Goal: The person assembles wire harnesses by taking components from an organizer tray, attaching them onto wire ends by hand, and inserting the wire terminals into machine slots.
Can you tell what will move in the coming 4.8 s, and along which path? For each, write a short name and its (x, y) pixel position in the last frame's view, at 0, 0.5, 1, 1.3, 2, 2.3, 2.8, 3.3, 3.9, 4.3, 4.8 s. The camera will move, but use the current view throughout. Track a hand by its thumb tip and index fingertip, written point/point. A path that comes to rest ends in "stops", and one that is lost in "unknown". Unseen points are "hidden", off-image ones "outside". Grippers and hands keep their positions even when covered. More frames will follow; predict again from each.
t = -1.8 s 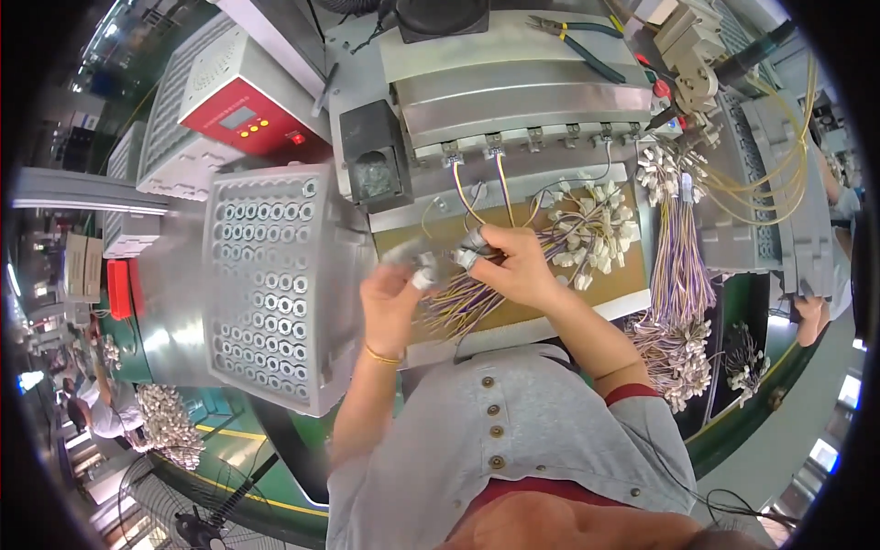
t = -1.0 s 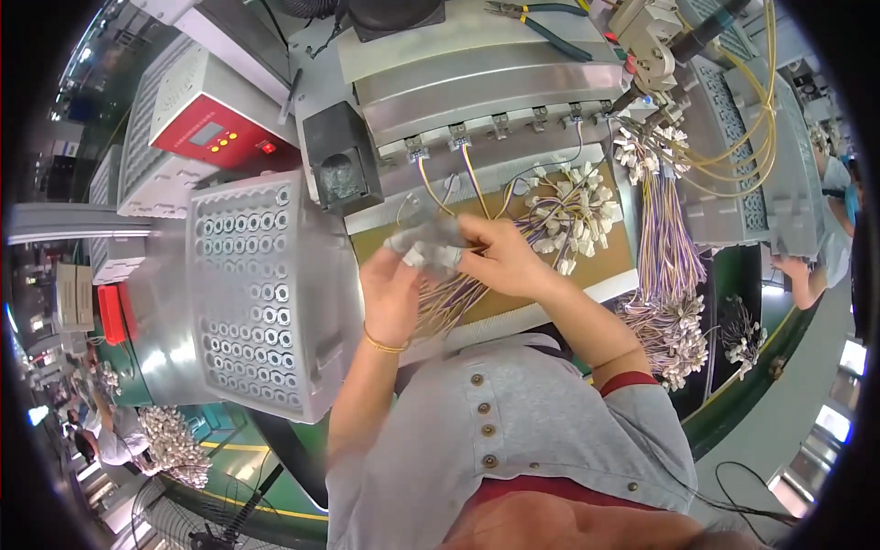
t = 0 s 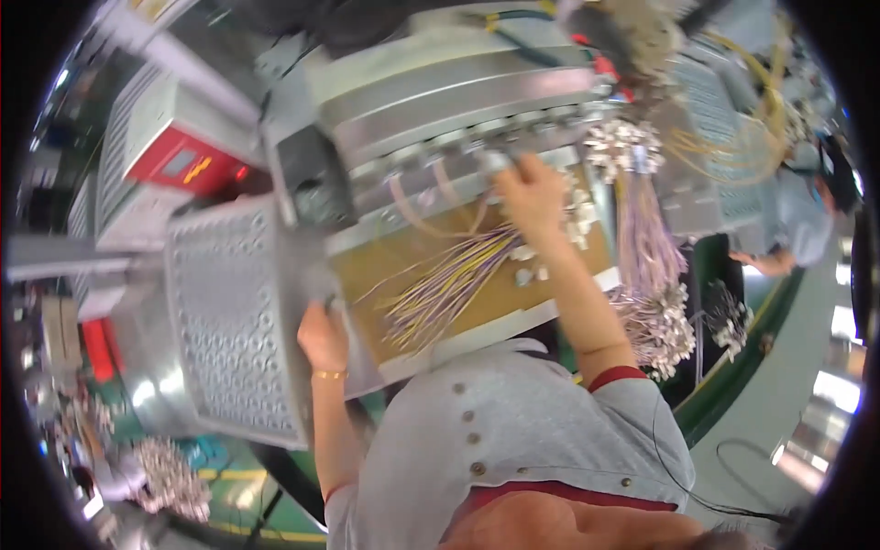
small round metal motor: (495, 155) (479, 138) stops
purple and yellow wire harness: (517, 199) (490, 180) stops
small round metal motor: hidden hidden hidden (236, 230) (291, 256) (378, 289) (396, 287) (412, 280) (425, 267) (522, 182) (522, 141)
purple and yellow wire harness: hidden (414, 281) (439, 268) (438, 260) (439, 263) (439, 261) (445, 274) (451, 277) (463, 265) (535, 217) (534, 191)
left hand: (336, 312)/(331, 297) (340, 307)/(338, 306) (265, 234)/(253, 222) (250, 226)/(240, 223) (309, 267)/(287, 249) (391, 295)/(379, 266) (403, 303)/(390, 267) (407, 288)/(403, 265) (410, 273)/(414, 253) (434, 279)/(430, 256) (402, 295)/(405, 285)
right hand: (500, 171)/(504, 180) (383, 291)/(375, 277) (416, 277)/(418, 269) (415, 268)/(424, 261) (411, 271)/(416, 268) (420, 266)/(413, 258) (424, 287)/(423, 278) (433, 288)/(443, 279) (441, 280)/(445, 272) (512, 194)/(509, 183) (530, 150)/(531, 159)

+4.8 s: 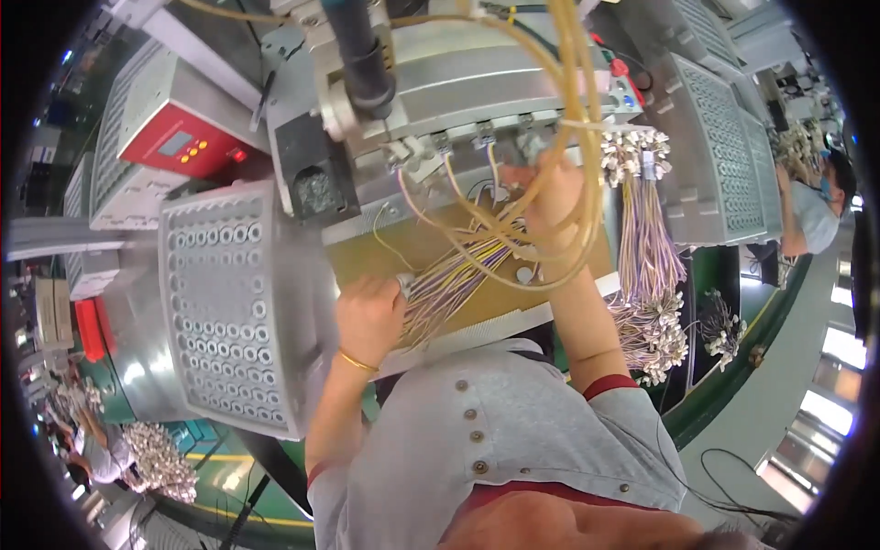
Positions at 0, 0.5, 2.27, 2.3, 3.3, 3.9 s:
small round metal motor: (528, 140) hidden (482, 132) stops
purple and yellow wire harness: (538, 192) hidden (492, 182) stops
small round metal motor: hidden hidden (419, 290) (420, 291) (567, 134) (567, 126)
purple and yellow wire harness: hidden (446, 281) (467, 278) (468, 279) (573, 178) (573, 174)
left hand: (397, 291)/(401, 282) (366, 311)/(371, 290) (416, 302)/(405, 266) (416, 299)/(406, 265) (441, 285)/(446, 268) (460, 156)/(448, 137)
right hand: (535, 148)/(535, 158) (438, 284)/(428, 266) (439, 288)/(459, 276) (440, 286)/(459, 276) (570, 149)/(566, 152) (567, 138)/(557, 147)

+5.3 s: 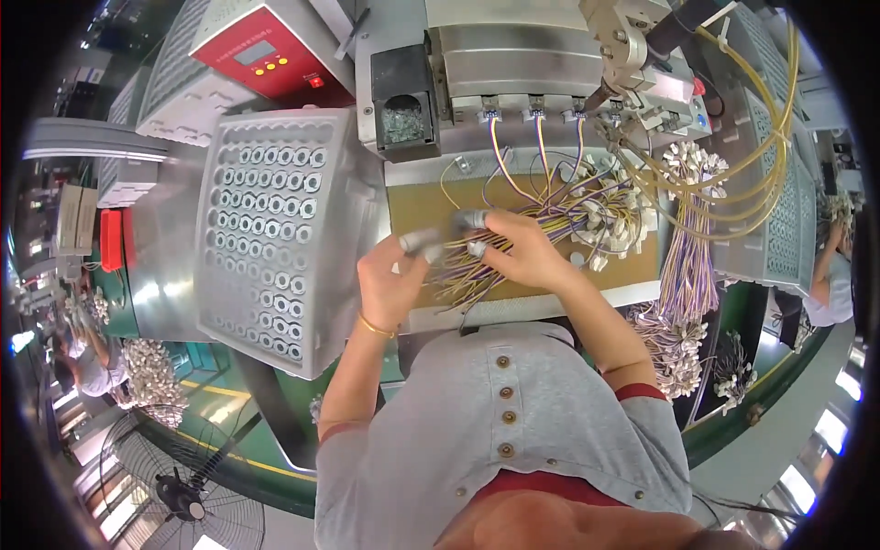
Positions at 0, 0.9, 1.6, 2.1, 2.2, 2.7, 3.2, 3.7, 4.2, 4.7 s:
small round metal motor: hidden hidden (510, 237) (536, 237) (543, 229) (565, 240) (581, 222) (666, 150) (667, 138) hidden
purple and yellow wire harness: (498, 238) (566, 253) (562, 239) (577, 241) (578, 244) (600, 245) (610, 226) (649, 187) (654, 177) hidden
left hand: (428, 256)/(427, 229) (240, 161)/(222, 159) (486, 253)/(485, 216) (505, 250)/(511, 214) (512, 250)/(516, 216) (529, 246)/(538, 222) (542, 217)/(555, 197) (556, 251)/(564, 218) (420, 229)/(426, 213) (427, 236)/(431, 217)
right hand: (484, 247)/(477, 234) (523, 255)/(532, 248) (518, 247)/(521, 238) (534, 250)/(556, 241) (534, 247)/(555, 241) (555, 249)/(575, 246) (565, 227)/(568, 229) (670, 158)/(667, 170) (681, 138)/(667, 136) (480, 234)/(476, 218)

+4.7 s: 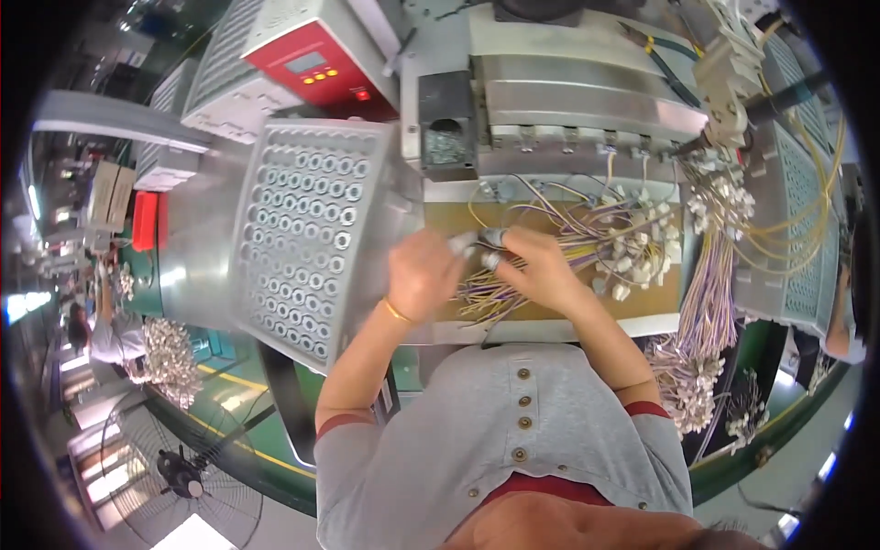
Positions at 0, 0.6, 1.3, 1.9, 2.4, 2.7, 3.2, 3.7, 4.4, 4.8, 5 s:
small round metal motor: hidden hidden (491, 243) (507, 228) (545, 170) (530, 155) (526, 138) stops
purple and yellow wire harness: (517, 254) (530, 243) (540, 243) (543, 233) (567, 209) (548, 202) (539, 193) stops
small round metal motor: hidden hidden hidden hidden hidden hidden hidden hidden (467, 235) (494, 251) (505, 245)
purple and yellow wire harness: hidden hidden hidden hidden hidden hidden (518, 235) (534, 246) (535, 242) (540, 251) (538, 253)
left hand: (455, 255)/(460, 237) (302, 171)/(289, 158) (480, 259)/(479, 226) (490, 234)/(498, 208) (514, 252)/(518, 241) (489, 267)/(501, 260) (452, 248)/(464, 234) (302, 178)/(292, 168) (462, 248)/(458, 217) (485, 266)/(484, 230) (487, 253)/(491, 227)
right hand: (505, 257)/(502, 242) (493, 249)/(501, 241) (502, 248)/(512, 243) (515, 240)/(514, 234) (547, 181)/(562, 192) (538, 175)/(549, 185) (546, 183)/(557, 201) (491, 248)/(496, 239) (503, 243)/(505, 235) (512, 260)/(526, 251) (510, 259)/(521, 253)

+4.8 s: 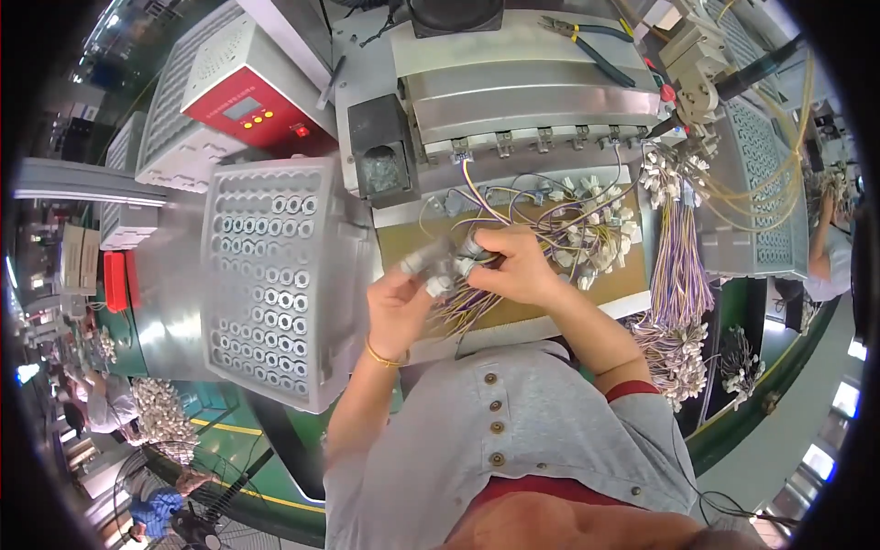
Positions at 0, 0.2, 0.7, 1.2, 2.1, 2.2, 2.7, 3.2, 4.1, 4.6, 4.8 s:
small round metal motor: (445, 267) (456, 259) (504, 193) (506, 145) stops
purple and yellow wire harness: (494, 257) (492, 259) (530, 223) (521, 193) (515, 189) stops
small round metal motor: hidden hidden hidden hidden hidden (267, 213) (398, 250) (462, 258) (559, 163) (545, 143) (545, 137)
purple and yellow wire harness: hidden hidden hidden (478, 247) (536, 254) (526, 252) (501, 247) (515, 252) (571, 204) (553, 193) (552, 180)
purple and yellow wire harness: hidden hidden hidden hidden hidden hidden hidden hidden hidden (481, 242) (461, 248)
left hand: (443, 281)/(437, 246) (444, 268)/(444, 241) (454, 259)/(455, 235) (432, 257)/(432, 238) (275, 205)/(264, 195) (272, 207)/(258, 205) (397, 256)/(393, 226) (456, 275)/(451, 240) (457, 271)/(455, 266) (434, 261)/(440, 245) (408, 269)/(410, 254)
right hand: (469, 270)/(482, 259) (467, 270)/(476, 262) (510, 199)/(514, 202) (514, 162)/(513, 175) (513, 255)/(506, 247) (506, 256)/(503, 250) (476, 252)/(475, 243) (484, 258)/(488, 252) (561, 173)/(570, 187) (561, 162)/(555, 168) (538, 219)/(542, 220)

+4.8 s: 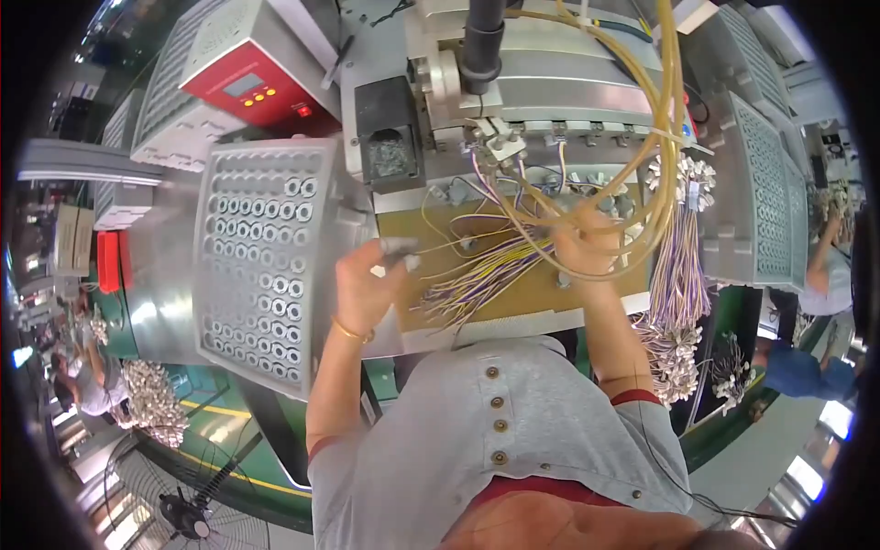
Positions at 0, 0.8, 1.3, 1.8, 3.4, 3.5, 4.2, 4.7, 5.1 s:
small round metal motor: hidden (301, 198) (463, 252) (488, 252) hidden hidden hidden hidden hidden
purple and yellow wire harness: (465, 241) (521, 248) (515, 252) (528, 257) hidden hidden hidden hidden hidden
small round metal motor: hidden hidden hidden hidden hidden hidden (290, 193) (463, 248) (492, 252)
purple and yellow wire harness: hidden hidden hidden hidden hidden hidden (537, 266) (527, 250) (540, 248)
left hand: (410, 260)/(412, 244) (315, 207)/(309, 185) (459, 267)/(455, 231) (478, 255)/(481, 232) (414, 274)/(426, 254) (412, 276)/(425, 257) (294, 200)/(278, 188) (455, 259)/(454, 227) (485, 263)/(481, 226)
right hand: (546, 215)/(550, 216) (492, 253)/(490, 240) (490, 255)/(484, 238) (505, 261)/(495, 244) (617, 172)/(610, 180) (614, 184)/(607, 189) (510, 271)/(506, 259) (497, 249)/(500, 246) (513, 247)/(518, 245)

